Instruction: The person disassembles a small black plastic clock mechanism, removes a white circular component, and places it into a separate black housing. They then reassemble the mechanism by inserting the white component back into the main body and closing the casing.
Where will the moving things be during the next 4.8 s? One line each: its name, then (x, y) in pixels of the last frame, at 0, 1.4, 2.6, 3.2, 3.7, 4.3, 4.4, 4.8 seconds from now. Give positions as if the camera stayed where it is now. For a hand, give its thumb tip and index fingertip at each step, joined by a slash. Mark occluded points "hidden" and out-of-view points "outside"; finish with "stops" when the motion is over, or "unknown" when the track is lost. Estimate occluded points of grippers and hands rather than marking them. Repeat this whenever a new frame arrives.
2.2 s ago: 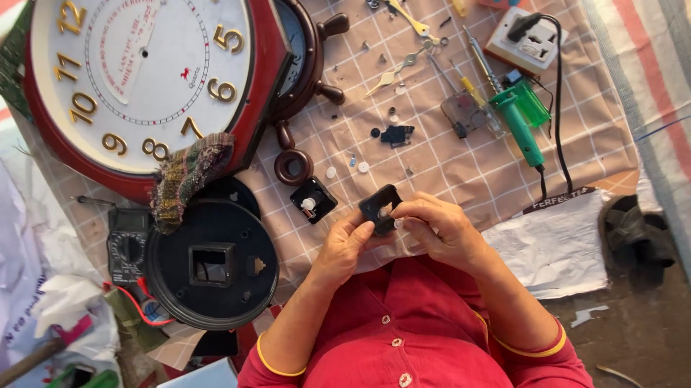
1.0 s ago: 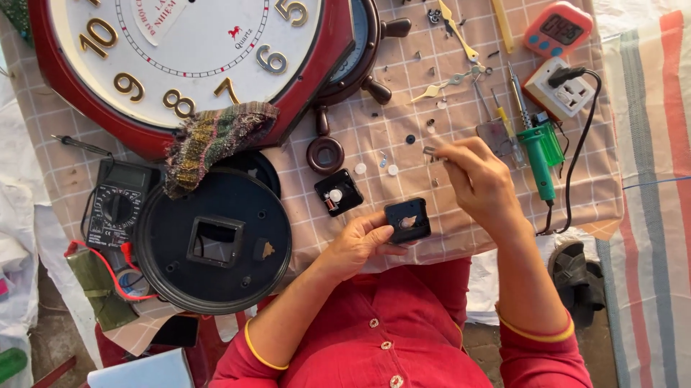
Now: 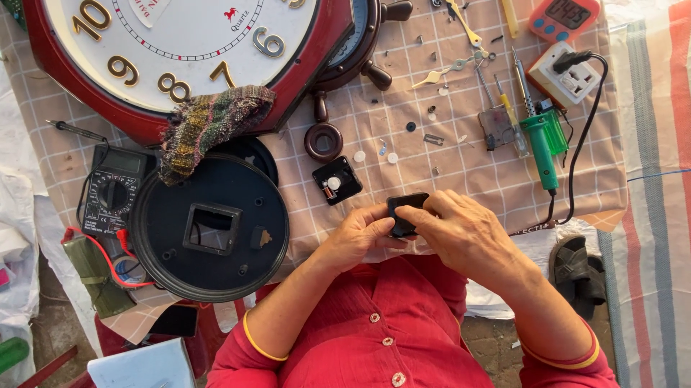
right hand: (419, 221)/(402, 210) (418, 218)/(412, 199) (416, 212)/(406, 206) (421, 218)/(415, 200) stops

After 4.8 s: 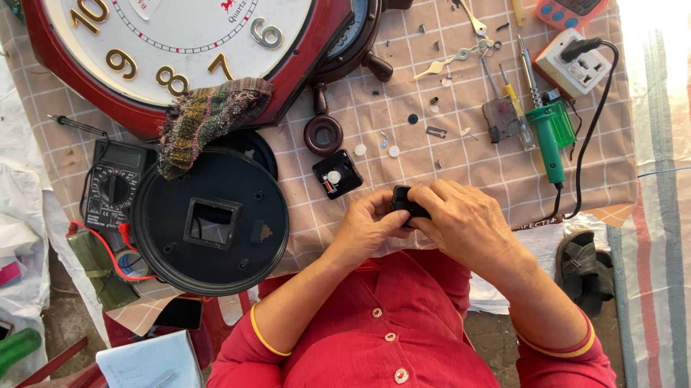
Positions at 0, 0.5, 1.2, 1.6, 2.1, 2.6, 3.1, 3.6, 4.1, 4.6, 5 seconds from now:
square black plastic clock movement housing: (409, 204) (407, 208) (404, 203) (402, 202) (410, 151) (422, 154) (417, 163) stops
small flat black plastic inner plate: (405, 203) (408, 210) (401, 208) (399, 205) (409, 153) (421, 154) (419, 161) stops
left hand: (407, 213)/(410, 198) (407, 213)/(409, 199) (401, 205)/(405, 194) (406, 214)/(403, 197) (426, 167)/(422, 142) (434, 191)/(430, 153) (341, 261)/(342, 239) (337, 228)/(332, 205) (343, 231)/(337, 210) (339, 242)/(343, 220) (310, 299)/(316, 296)
right hand: (414, 220)/(415, 197) (436, 219)/(429, 199) (424, 219)/(422, 207) (427, 228)/(424, 217) (466, 200)/(464, 192) (465, 208)/(459, 202) (482, 199)/(469, 194) (484, 176)/(472, 175) (492, 174)/(479, 175) (485, 190)/(476, 185) (481, 186)/(473, 185)

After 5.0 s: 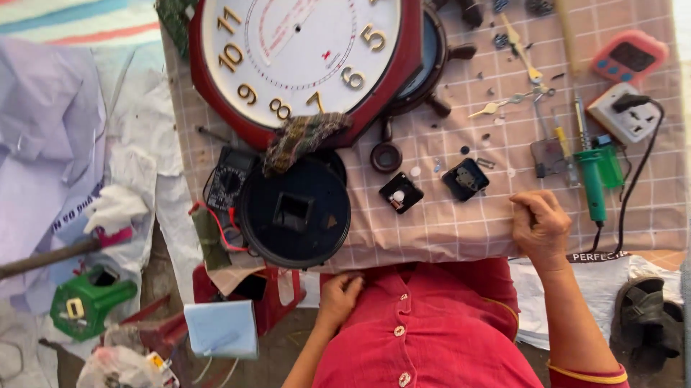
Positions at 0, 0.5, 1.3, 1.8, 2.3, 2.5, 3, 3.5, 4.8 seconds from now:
small flat black plastic inner plate: (466, 178) (466, 178) (472, 169) (498, 155) stops
left hand: (358, 278)/(364, 277) (351, 245)/(351, 235) (332, 300)/(328, 324) (322, 329)/(326, 347) (328, 296)/(323, 303) (369, 287)/(379, 270) (361, 257)/(362, 263) (410, 283)/(438, 284) (409, 166)/(418, 147)
right hand: (521, 200)/(514, 198) (511, 217)/(503, 213) (468, 186)/(476, 170) (493, 213)/(480, 209) (497, 241)/(487, 239) (497, 302)/(479, 284) (483, 285)/(476, 274) (499, 226)/(493, 219) (501, 176)/(507, 165)

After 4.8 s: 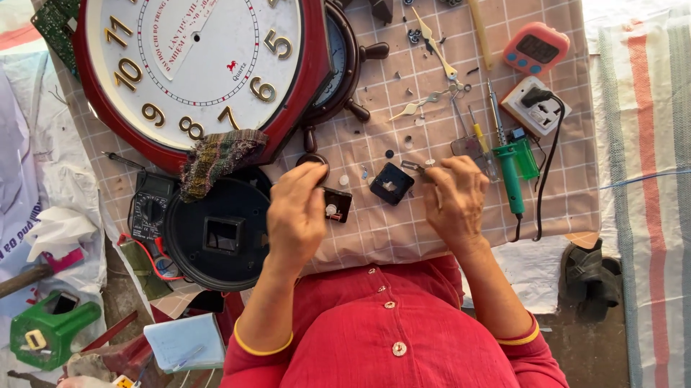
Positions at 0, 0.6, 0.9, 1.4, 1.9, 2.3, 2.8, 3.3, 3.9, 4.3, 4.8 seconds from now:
square black plastic clock movement housing: (391, 183) (388, 185) (399, 191) (391, 199) (411, 208) (361, 225) (356, 214) (363, 209) stops
small flat black plastic inner plate: (396, 179) (396, 179) (396, 179) (396, 179) (396, 179) (396, 179) (422, 177) (423, 178) (375, 212) (347, 210) (345, 210)
black clock mechanism with white gear and copper coil: (335, 205) (335, 207) (329, 202) (315, 189) (309, 167) stops
left hand: (320, 190)/(327, 170) (346, 224)/(313, 189) (331, 216)/(308, 182) (319, 207)/(288, 165) (317, 188)/(289, 148) (340, 222)/(363, 208) (332, 204)/(367, 189) (338, 201)/(373, 185) (342, 204)/(374, 184) stops
right hand: (422, 182)/(426, 172) (377, 202)/(378, 171) (383, 205)/(387, 181) (378, 216)/(380, 189) (395, 221)/(402, 195) (356, 243)/(345, 217) (431, 184)/(437, 166) (427, 187)/(433, 167) (390, 214)/(383, 201) (365, 208)/(358, 202) (365, 208)/(358, 203)

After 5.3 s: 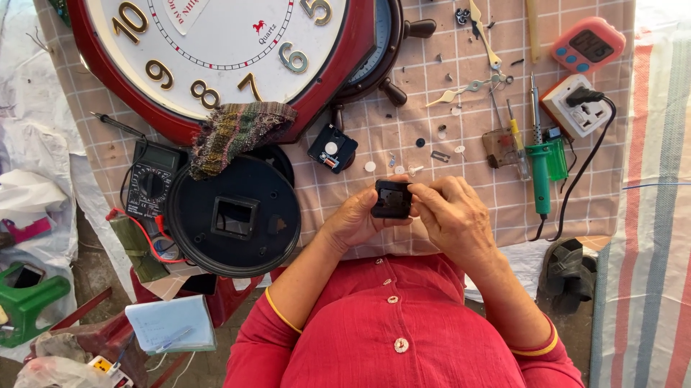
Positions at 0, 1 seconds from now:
small flat black plastic inner plate: (396, 198) (436, 201)
right hand: (415, 200)/(409, 190) (435, 218)/(420, 197)

